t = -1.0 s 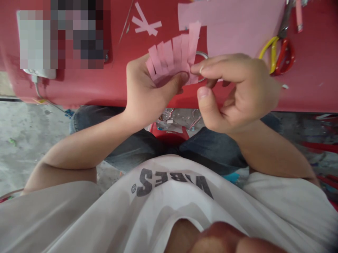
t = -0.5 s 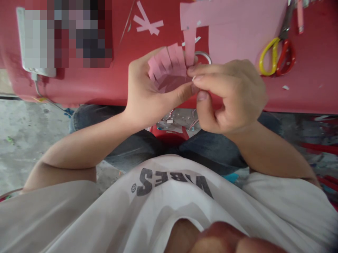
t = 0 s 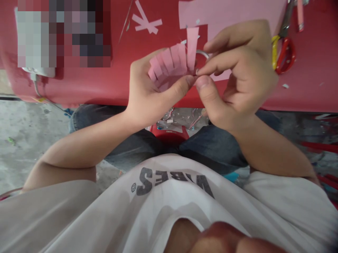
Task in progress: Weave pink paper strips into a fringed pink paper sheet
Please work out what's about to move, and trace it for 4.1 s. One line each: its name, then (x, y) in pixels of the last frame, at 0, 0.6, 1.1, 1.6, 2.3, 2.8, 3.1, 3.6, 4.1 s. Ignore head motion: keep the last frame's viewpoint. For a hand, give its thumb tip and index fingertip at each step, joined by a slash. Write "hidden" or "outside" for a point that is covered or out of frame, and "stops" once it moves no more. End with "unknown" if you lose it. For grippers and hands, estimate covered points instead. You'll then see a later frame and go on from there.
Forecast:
fringed pink woven paper sheet: (172, 67) (178, 72) (179, 72) (179, 73) (175, 65) (181, 68) (183, 68) (190, 63) (190, 62)
left hand: (201, 85)/(196, 69) (201, 84)/(189, 86) (193, 90)/(186, 85) unknown
right hand: (203, 83)/(200, 73) (197, 81)/(196, 78) (198, 76)/(198, 72) (195, 77)/(197, 76) (199, 81)/(201, 70) (199, 71)/(198, 78) (200, 71)/(199, 72) (207, 66)/(205, 63) (200, 73)/(202, 73)

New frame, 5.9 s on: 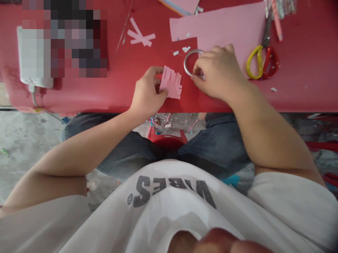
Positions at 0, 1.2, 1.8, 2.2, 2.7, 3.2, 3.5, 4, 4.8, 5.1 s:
fringed pink woven paper sheet: hidden (172, 85) (172, 85) (172, 85) (172, 85) (172, 85) (173, 85) (172, 85) (175, 106) (182, 105)
pink paper strip: (139, 38) (139, 60) (140, 98) (149, 109) (160, 122) (185, 111) (205, 101) (209, 103) (238, 81) hidden
right hand: (192, 77)/(196, 77) (190, 102)/(187, 97) (200, 102)/(198, 96) (205, 97)/(203, 88) (200, 104)/(198, 94) (189, 115)/(186, 116) (200, 101)/(202, 103) (203, 101)/(204, 103) (218, 86)/(212, 95) (231, 81)/(223, 89)

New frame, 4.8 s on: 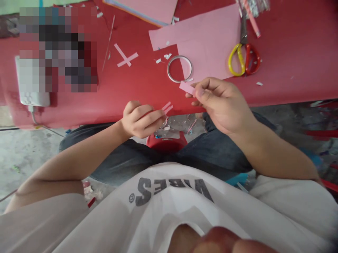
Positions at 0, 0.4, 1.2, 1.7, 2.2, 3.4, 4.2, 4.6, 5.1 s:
fringed pink woven paper sheet: (165, 110) (167, 110) (179, 88) (173, 82) (173, 84) (169, 82) (167, 73) stops
pink paper strip: (190, 89) (188, 82) (181, 65) (193, 45) (187, 61) (182, 63) (182, 58) (181, 53) (182, 54)
left hand: (160, 119)/(160, 119) (170, 121)/(161, 104) (169, 80)/(170, 78) (166, 83)/(162, 77) (168, 84)/(164, 78) (161, 84)/(163, 71) (161, 79)/(156, 67) (161, 77)/(157, 65) (161, 75)/(156, 65)
right hand: (195, 89)/(193, 97) (197, 86)/(195, 92) (190, 68)/(196, 74) (203, 54)/(202, 67) (194, 68)/(196, 72) (190, 69)/(179, 63) (190, 71)/(183, 52) (195, 68)/(182, 49) (196, 66)/(184, 51)

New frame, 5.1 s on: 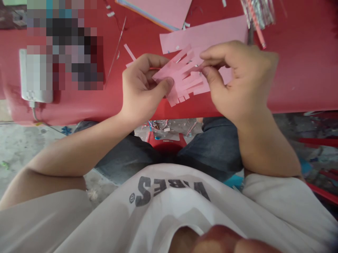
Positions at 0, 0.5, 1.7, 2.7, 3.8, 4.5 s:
fringed pink woven paper sheet: (178, 76) (178, 76) (184, 80) (182, 76) (187, 78) (190, 79)
pink paper strip: (196, 60) (196, 62) (200, 68) stops
left hand: (174, 79)/(169, 69) (176, 83)/(168, 67) (171, 87)/(178, 71) (169, 85)/(175, 64) (164, 85)/(170, 65) (163, 90)/(167, 68)
right hand: (209, 73)/(200, 58) (207, 78)/(200, 60) (202, 85)/(197, 64) (206, 78)/(197, 66) (203, 82)/(198, 64) (204, 83)/(201, 65)

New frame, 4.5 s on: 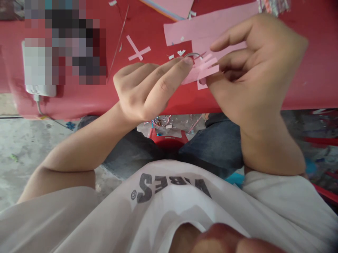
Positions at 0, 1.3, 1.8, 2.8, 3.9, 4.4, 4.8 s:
fringed pink woven paper sheet: (196, 71) (178, 53) (174, 43) (173, 47) (176, 59) (180, 60) (181, 59)
pink paper strip: (209, 59) (195, 39) (192, 33) (195, 50) (199, 51) (204, 51) (204, 48)
left hand: (167, 84)/(172, 60) (183, 74)/(170, 30) (164, 55)/(162, 33) (173, 67)/(162, 31) (171, 83)/(172, 34) (163, 78)/(151, 43) (163, 80)/(152, 44)
right hand: (212, 76)/(209, 55) (206, 73)/(201, 48) (208, 63)/(220, 37) (202, 68)/(204, 78) (210, 68)/(205, 78) (210, 63)/(211, 78) (209, 60)/(209, 74)

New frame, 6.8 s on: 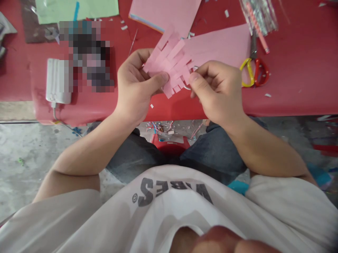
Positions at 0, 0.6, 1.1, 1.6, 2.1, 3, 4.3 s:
fringed pink woven paper sheet: (169, 64) (177, 82) (183, 89) (176, 80) stops
pink paper strip: (183, 69) (189, 85) (194, 93) (189, 85) (189, 84) (188, 88) (186, 88)
left hand: (168, 79)/(159, 60) (176, 95)/(173, 67) (179, 101)/(178, 70) (173, 94)/(168, 66) (174, 95)/(165, 67) (179, 90)/(168, 65) (178, 91)/(164, 65)
right hand: (189, 73)/(195, 86) (195, 107)/(202, 51) (198, 118)/(211, 61) (198, 93)/(200, 100) (200, 92)/(200, 102) (194, 109)/(192, 115) (212, 70)/(209, 77)

